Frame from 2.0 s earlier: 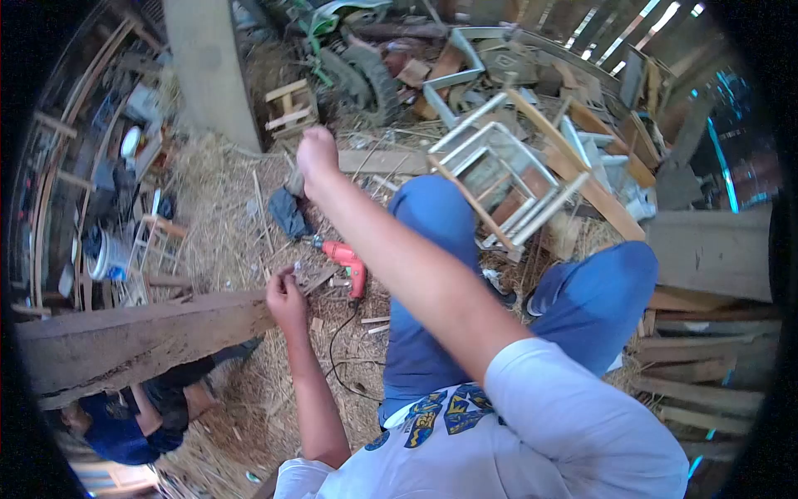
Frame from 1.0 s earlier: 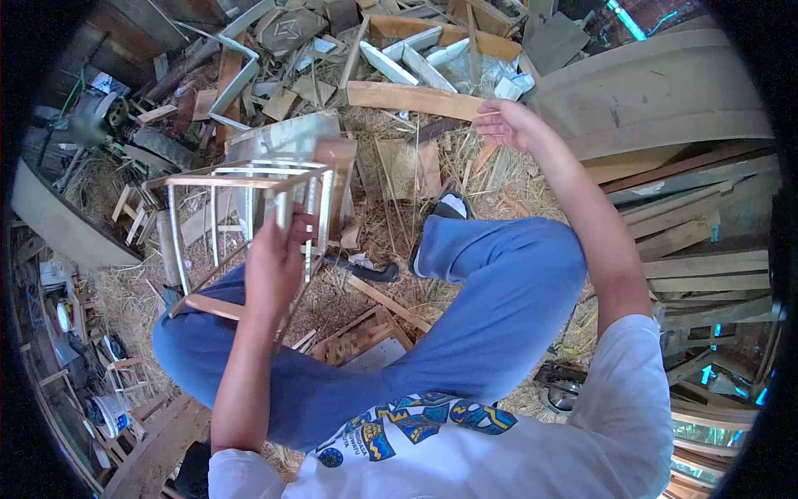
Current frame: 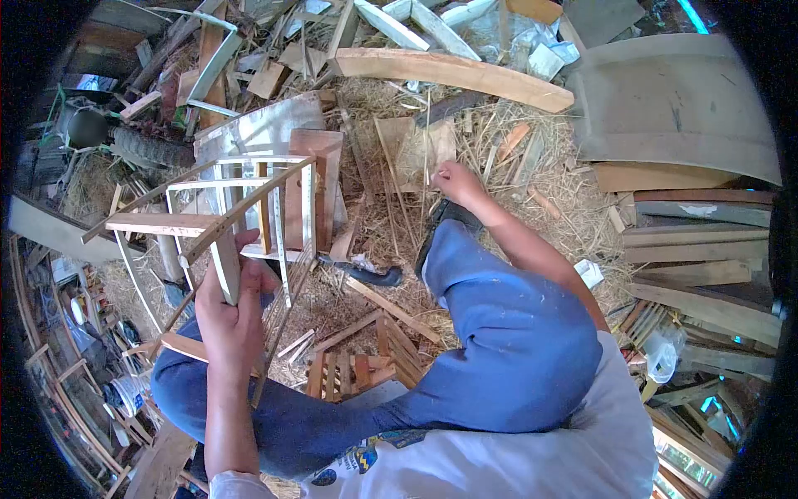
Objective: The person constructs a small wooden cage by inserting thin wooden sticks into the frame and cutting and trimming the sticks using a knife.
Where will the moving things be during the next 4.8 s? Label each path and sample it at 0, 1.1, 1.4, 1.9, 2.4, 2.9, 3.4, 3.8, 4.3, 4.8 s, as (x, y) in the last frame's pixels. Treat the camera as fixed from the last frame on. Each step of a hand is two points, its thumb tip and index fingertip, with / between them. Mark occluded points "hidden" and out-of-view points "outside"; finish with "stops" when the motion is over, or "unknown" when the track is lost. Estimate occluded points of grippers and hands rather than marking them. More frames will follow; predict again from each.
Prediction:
small wooden cage frame: (214, 243) (218, 240) (216, 238) (222, 238) (220, 241) (218, 247) (214, 247) (186, 268) (164, 299) (177, 319)
left hand: (251, 261)/(251, 237) (254, 282)/(248, 253) (257, 282)/(250, 254) (264, 288)/(254, 260) (262, 294)/(254, 265) (254, 304)/(244, 278) (209, 290)/(204, 273) (108, 326)/(110, 301) (103, 364)/(102, 338) (116, 363)/(117, 343)
right hand: (433, 178)/(440, 173) (437, 169)/(442, 170) (412, 206)/(427, 208) (394, 191)/(403, 183) (406, 190)/(416, 185) (416, 190)/(424, 181) (391, 224)/(386, 204) (403, 209)/(399, 197) (318, 284)/(313, 275) (341, 305)/(336, 301)

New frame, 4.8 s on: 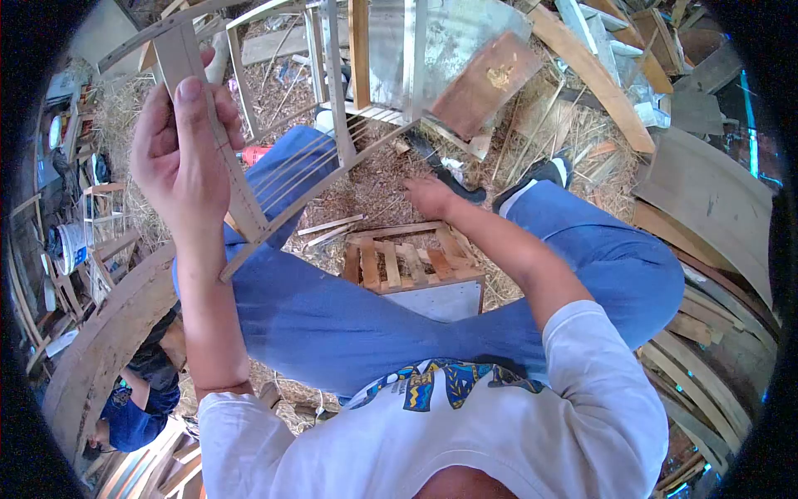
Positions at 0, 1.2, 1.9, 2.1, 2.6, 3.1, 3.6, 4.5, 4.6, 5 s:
small wooden cage frame: (284, 106) (299, 104) (277, 88) (290, 79) (338, 40) outside outside outside outside outside
left hand: (187, 78)/(208, 54) (202, 75)/(225, 52) (132, 72)/(164, 43) (143, 66)/(177, 34) (153, 33)/outside outside outside unknown
right hand: (419, 202)/(412, 196) (425, 195)/(413, 187) (458, 146)/(453, 133) (459, 149)/(456, 141) (511, 139)/(509, 134) (512, 139)/(513, 138) (518, 122)/(528, 116) (545, 118)/(555, 111) (539, 132)/(549, 115) (526, 143)/(535, 129)

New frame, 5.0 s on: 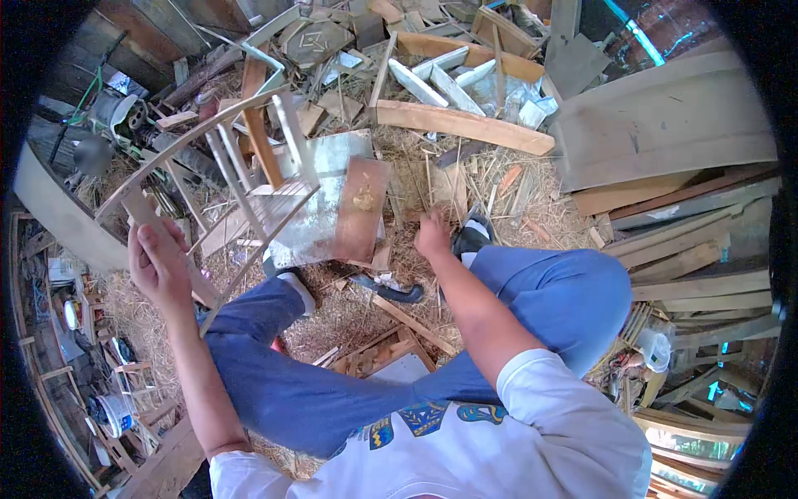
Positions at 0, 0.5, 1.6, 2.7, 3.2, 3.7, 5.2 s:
small wooden cage frame: (221, 191) (283, 167) (492, 49) (453, 75) (447, 98) (441, 121) (441, 121)
knife with a black handle: hidden hidden (465, 224) (461, 234) (444, 256) (514, 230) (583, 158)
left hand: (141, 230)/(152, 203) (183, 232)/(196, 188) (472, 90)/(483, 86) (446, 145)/(458, 137) (432, 165)/(440, 149) (423, 195)/(427, 189) (358, 205)/(370, 191)
right hand: (423, 231)/(425, 214) (429, 260)/(430, 246) (458, 226)/(463, 230) (459, 232)/(462, 234) (442, 250)/(449, 253) (502, 227)/(497, 233) (554, 149)/(551, 147)

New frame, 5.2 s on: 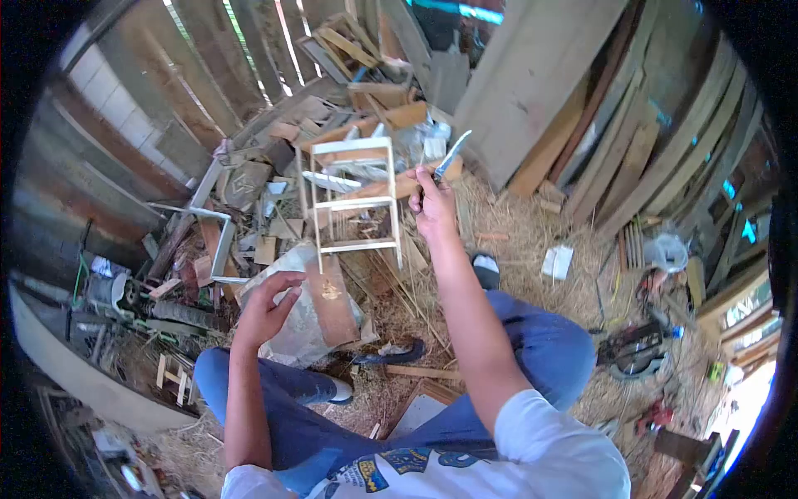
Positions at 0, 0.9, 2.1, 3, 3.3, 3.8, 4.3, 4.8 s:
knife with a black handle: (448, 160) (309, 313) (453, 260) (445, 305) (455, 297) (458, 294) (420, 306) (418, 298)
thin wooden stick: (415, 175) (225, 298) hidden hidden hidden hidden hidden hidden
left hand: (299, 292)/(304, 279) (242, 327)/(244, 302) (331, 310)/(329, 309) (294, 304)/(306, 302) (289, 304)/(299, 305) (297, 305)/(306, 306) (290, 308)/(298, 308) (286, 311)/(296, 311)
right hand: (421, 170)/(419, 171) (304, 361)/(307, 360) (442, 280)/(449, 281) (431, 310)/(433, 310) (444, 301)/(444, 302) (452, 294)/(453, 293) (410, 307)/(416, 309) (410, 304)/(416, 303)

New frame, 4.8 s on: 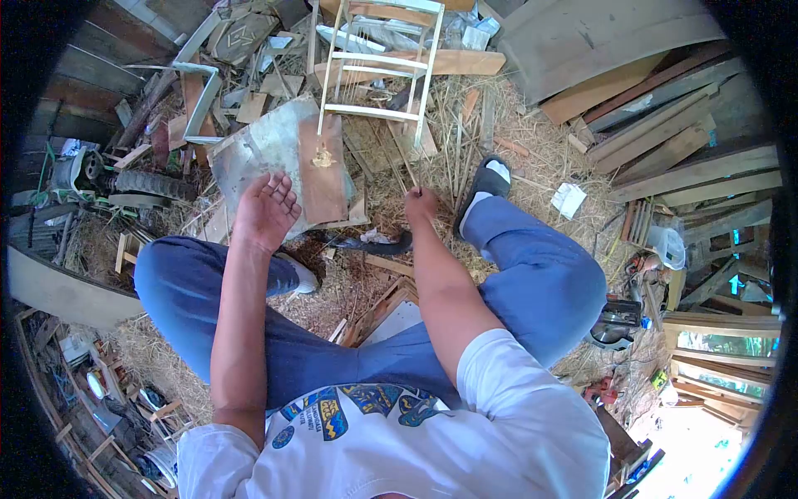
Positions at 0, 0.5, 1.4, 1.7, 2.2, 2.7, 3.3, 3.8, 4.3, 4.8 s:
knife with a black handle: (419, 187) (426, 194) (455, 189) (456, 179) (452, 182) (466, 172) (473, 74) (404, 92) (326, 154) (369, 168)
thin wooden stick: hidden hidden hidden hidden hidden (471, 136) (460, 15) outside (213, 113) (221, 125)
left hand: (268, 174)/(281, 175) (274, 180)/(286, 181) (298, 174)/(309, 180) (305, 172)/(320, 179) (317, 172)/(332, 176) (295, 210)/(315, 207) (220, 265)/(240, 250) (168, 284)/(187, 266) (203, 152)/(220, 128) (213, 116)/(214, 118)
right hand: (408, 192)/(415, 192) (421, 196)/(423, 196) (447, 193)/(451, 194) (449, 182)/(453, 182) (448, 181)/(449, 181) (457, 171)/(460, 171) (444, 89)/(450, 82) (371, 111)/(379, 108) (315, 200)/(320, 191) (353, 199)/(361, 204)

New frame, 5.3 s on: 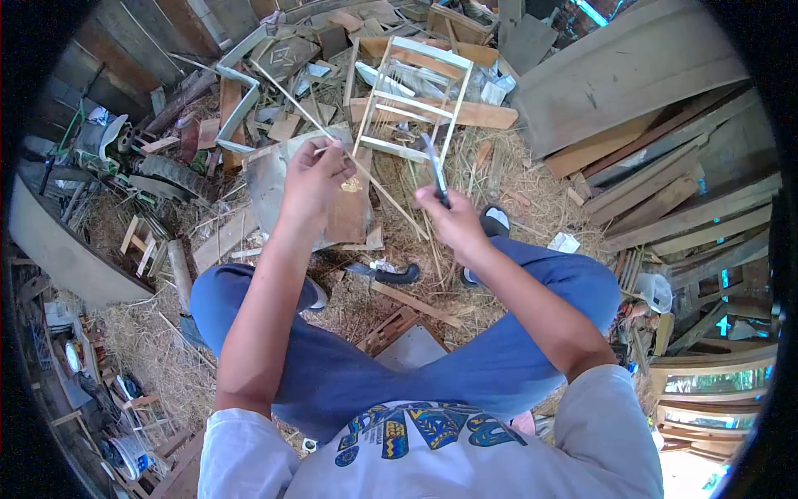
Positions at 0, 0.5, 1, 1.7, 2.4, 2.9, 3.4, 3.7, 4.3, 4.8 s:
small wooden cage frame: (414, 106) (414, 106) (414, 106) (414, 106) (426, 100) (430, 82) (271, 64) (227, 138) (240, 178) (265, 167)
knife with a black handle: (436, 172) (477, 161) (479, 212) (468, 175) (463, 160) (485, 144) (382, 126) (312, 169) (311, 210) (344, 197)
left hand: (338, 143)/(337, 144) (351, 145)/(354, 148) (337, 154)/(348, 159) (341, 137)/(341, 140) (380, 147)/(369, 140) (368, 124)/(370, 122) (215, 184)/(227, 178) (197, 231)/(207, 230) (207, 242)/(209, 239) (233, 251)/(221, 240)
right hand: (420, 196)/(420, 201) (453, 180)/(450, 181) (469, 214)/(468, 217) (459, 177)/(453, 185) (445, 167)/(451, 164) (466, 157)/(467, 146) (362, 148)/(366, 127) (302, 196)/(301, 179) (301, 227)/(298, 213) (334, 217)/(335, 206)

